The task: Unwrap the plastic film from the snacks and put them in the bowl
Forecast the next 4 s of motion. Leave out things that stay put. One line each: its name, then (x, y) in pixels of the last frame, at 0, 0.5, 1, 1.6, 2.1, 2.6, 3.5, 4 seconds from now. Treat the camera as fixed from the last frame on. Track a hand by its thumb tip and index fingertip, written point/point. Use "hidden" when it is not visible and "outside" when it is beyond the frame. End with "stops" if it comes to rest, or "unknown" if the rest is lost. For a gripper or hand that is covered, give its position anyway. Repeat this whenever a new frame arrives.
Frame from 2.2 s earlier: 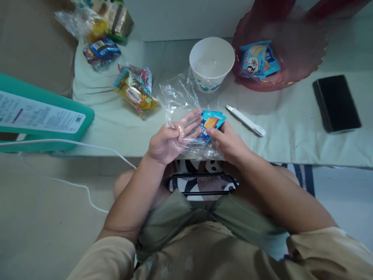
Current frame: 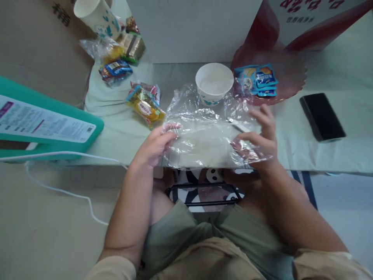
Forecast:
clear plastic film: (210, 134) (201, 134) (205, 134) (203, 134) (205, 164) (206, 138) (203, 135) (204, 144)
left hand: (179, 136)/(179, 128) (165, 136)/(166, 121) (173, 126)/(171, 131) (175, 127)/(164, 120) (170, 154)/(168, 124) (194, 142)/(198, 131) (195, 133)/(190, 122) (191, 136)/(190, 138)
right hand: (231, 146)/(237, 140) (237, 157)/(242, 159) (243, 129)/(237, 140) (242, 133)/(248, 115) (202, 162)/(200, 156) (219, 131)/(213, 130) (212, 140)/(219, 136) (233, 133)/(222, 141)

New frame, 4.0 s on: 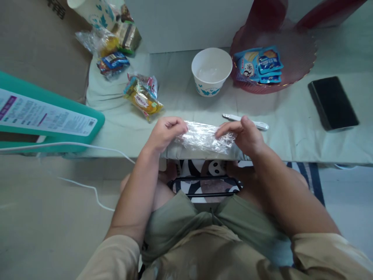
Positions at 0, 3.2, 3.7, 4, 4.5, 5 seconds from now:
clear plastic film: (204, 137) (209, 69) stops
yellow cake and blue packet bundle: (143, 98) (143, 98) (143, 98) (143, 98) (141, 97) (179, 117)
clear plastic film: (143, 98) (143, 98) (143, 98) (143, 98) (140, 95) (181, 117)
white utility knife: (245, 121) (245, 121) (245, 121) (245, 121) (234, 118) (242, 120)

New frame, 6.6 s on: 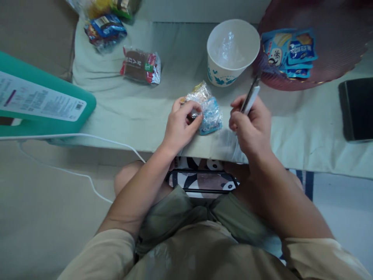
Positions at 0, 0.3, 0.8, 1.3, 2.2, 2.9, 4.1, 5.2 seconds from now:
yellow cake and blue packet bundle: (203, 109) (203, 108) (201, 106) (202, 100) (199, 105) (196, 109) (196, 123) (192, 134)
clear plastic film: (203, 105) (203, 105) (202, 103) (202, 97) (196, 104) (192, 109) (197, 137) (185, 131)
white utility knife: (251, 97) (233, 109) (233, 108) (216, 115) (234, 106) (258, 110) stops
left hand: (200, 117)/(201, 113) (198, 115)/(199, 112) (205, 116)/(200, 115) (208, 116)/(202, 116) unknown
right hand: (228, 116)/(227, 113) (215, 124)/(216, 112) (221, 105)/(221, 114) (213, 103)/(211, 125) (228, 111)/(230, 115) (224, 111)/(219, 108) (213, 143)/(207, 145) (204, 145)/(190, 123)

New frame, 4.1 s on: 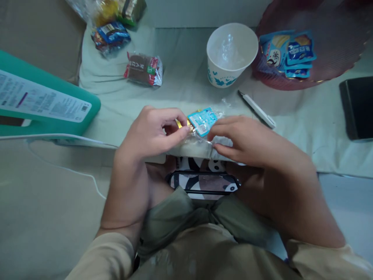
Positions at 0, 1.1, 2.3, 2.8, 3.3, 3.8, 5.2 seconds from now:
yellow cake and blue packet bundle: (197, 123) (193, 134) (206, 128) (354, 12) (296, 53) (303, 51) (303, 51)
clear plastic film: (198, 138) (182, 132) (182, 136) (207, 130) (228, 146) (236, 145) (205, 88)
right hand: (213, 142)/(207, 144) (205, 145)/(191, 123) (210, 131)/(197, 114) (321, 45)/outside (286, 73)/(288, 29) (276, 87)/(277, 47) (244, 102)/(250, 103)

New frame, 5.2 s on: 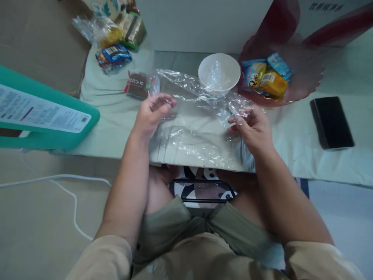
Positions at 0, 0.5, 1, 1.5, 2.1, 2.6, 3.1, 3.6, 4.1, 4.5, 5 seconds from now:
clear plastic film: (198, 105) (207, 115) (199, 127) (198, 130) (185, 122) (186, 125) (192, 129) (188, 127) (194, 145) (196, 164) (207, 127)
left hand: (174, 104)/(169, 102) (162, 106)/(157, 112) (156, 95)/(160, 114) (166, 110)/(160, 111) (158, 109)/(150, 110) (159, 119)/(158, 119) (159, 105)/(157, 119) (165, 116)/(157, 109) (173, 130)/(171, 112) (166, 121)/(180, 101) (201, 129)/(202, 125)
right hand: (231, 117)/(237, 118) (254, 117)/(255, 125) (246, 132)/(241, 137) (236, 149)/(232, 126) (214, 142)/(210, 145) (217, 132)/(214, 133) (216, 136)/(218, 135) (213, 139)/(210, 143) (226, 129)/(228, 114) (195, 166)/(204, 160) (211, 129)/(212, 124)

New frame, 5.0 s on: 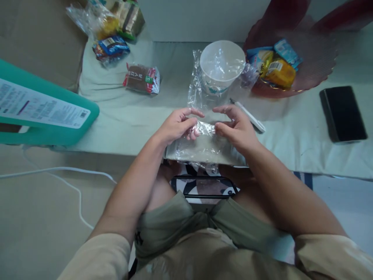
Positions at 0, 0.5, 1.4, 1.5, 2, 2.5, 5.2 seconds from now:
clear plastic film: (209, 121) (208, 134) (207, 119) (207, 121) (208, 121) (216, 120) hidden
wrapped brown and red snack: (142, 79) (142, 79) (142, 79) (142, 79) (142, 79) (142, 79) (152, 70)
left hand: (203, 122)/(204, 118) (191, 99)/(193, 119) (198, 123)/(198, 117) (196, 121)/(197, 114) (186, 113)/(181, 106) (215, 124)/(218, 107) (162, 71)/(156, 68)
right hand: (213, 122)/(214, 117) (222, 126)/(219, 137) (215, 121)/(222, 120) (216, 121)/(220, 117) (220, 120)/(228, 112) (213, 126)/(218, 128) (215, 122)/(212, 124)

